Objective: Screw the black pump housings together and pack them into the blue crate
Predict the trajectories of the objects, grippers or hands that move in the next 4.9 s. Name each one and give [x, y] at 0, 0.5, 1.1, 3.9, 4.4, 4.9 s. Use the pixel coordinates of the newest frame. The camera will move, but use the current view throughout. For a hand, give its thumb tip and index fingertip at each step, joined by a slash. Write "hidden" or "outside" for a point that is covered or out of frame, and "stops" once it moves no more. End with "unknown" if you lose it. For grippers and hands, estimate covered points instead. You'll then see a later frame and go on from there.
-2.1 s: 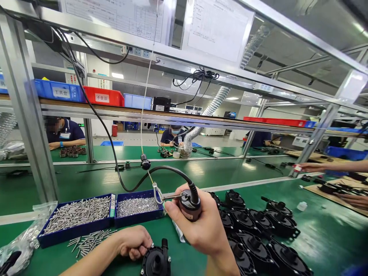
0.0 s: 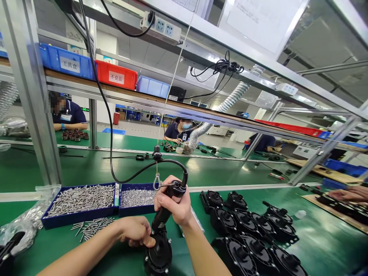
black electric screwdriver: [167, 205] [164, 206] [164, 206] hidden hidden [176, 205]
black pump housing: [158, 251] [158, 251] [157, 254] hidden hidden [168, 242]
right hand: [157, 196]/[162, 191] [153, 202]/[157, 193] [154, 207]/[159, 199] unknown

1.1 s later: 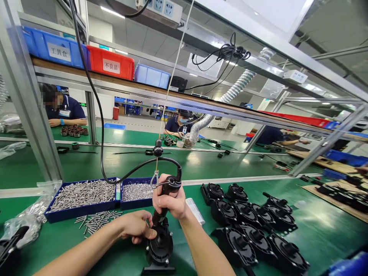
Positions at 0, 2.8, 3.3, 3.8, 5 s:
black electric screwdriver: [165, 201] hidden hidden [178, 199] [162, 200]
black pump housing: [159, 245] hidden hidden [170, 234] hidden

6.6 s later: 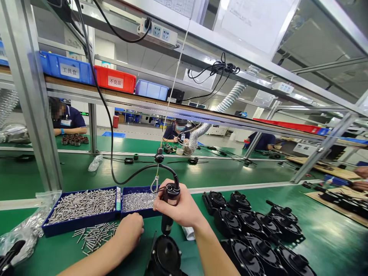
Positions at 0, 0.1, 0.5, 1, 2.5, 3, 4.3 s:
black electric screwdriver: [170, 207] [170, 206] [172, 205] [178, 204] [169, 214] [170, 215] [163, 212]
black pump housing: [166, 257] [166, 257] [166, 257] [166, 257] [168, 258] [169, 258] [176, 254]
left hand: [139, 229]/[140, 232] [138, 229]/[140, 231] [140, 229]/[144, 231] [157, 250]/[149, 249] [160, 246]/[147, 252] [165, 269]/[152, 259] [163, 255]/[157, 259]
right hand: [152, 205]/[160, 198] [151, 205]/[160, 198] [155, 197]/[162, 197] [165, 187]/[173, 189] [160, 210]/[165, 201] [161, 214]/[165, 202] [150, 218]/[149, 202]

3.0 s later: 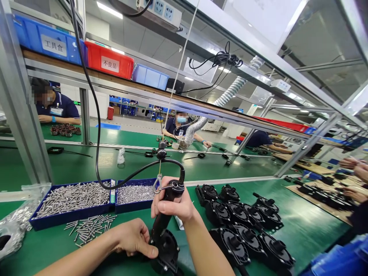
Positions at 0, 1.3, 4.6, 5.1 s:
black electric screwdriver: [166, 209] [160, 206] hidden hidden
black pump housing: [164, 251] [173, 247] hidden hidden
left hand: [159, 258]/[146, 249] [158, 246]/[151, 248] unknown
right hand: [158, 208]/[162, 196] [147, 212]/[145, 196] unknown

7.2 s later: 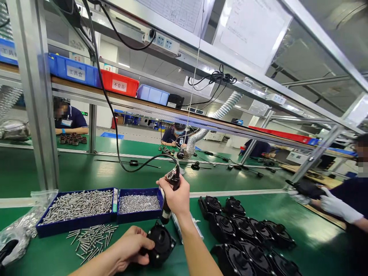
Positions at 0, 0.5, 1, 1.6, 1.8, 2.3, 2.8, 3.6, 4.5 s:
black electric screwdriver: [170, 196] [169, 202] [171, 202] [160, 207] [159, 207] [156, 210] [157, 209] [166, 200] [165, 201]
black pump housing: [159, 245] [152, 249] [154, 252] [153, 251] [153, 251] [152, 249] [152, 250] [148, 245] [149, 245]
left hand: [159, 243]/[145, 240] [144, 249]/[138, 240] [147, 251]/[140, 243] [149, 251]/[141, 242] [149, 252]/[141, 243] [151, 252]/[140, 239] [155, 251]/[140, 242] outside/[152, 223] outside/[154, 227]
right hand: [160, 178]/[165, 180] [161, 188]/[167, 188] [165, 185]/[171, 184] [154, 191]/[160, 187] [154, 191]/[160, 189] [151, 195]/[156, 191] [150, 193]/[156, 190] [161, 182]/[167, 182] [158, 192]/[164, 188]

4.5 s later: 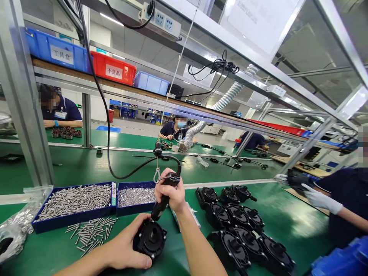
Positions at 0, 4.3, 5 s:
black electric screwdriver: [165, 195] outside outside
black pump housing: [150, 240] outside outside
right hand: [158, 187]/[163, 182] outside outside

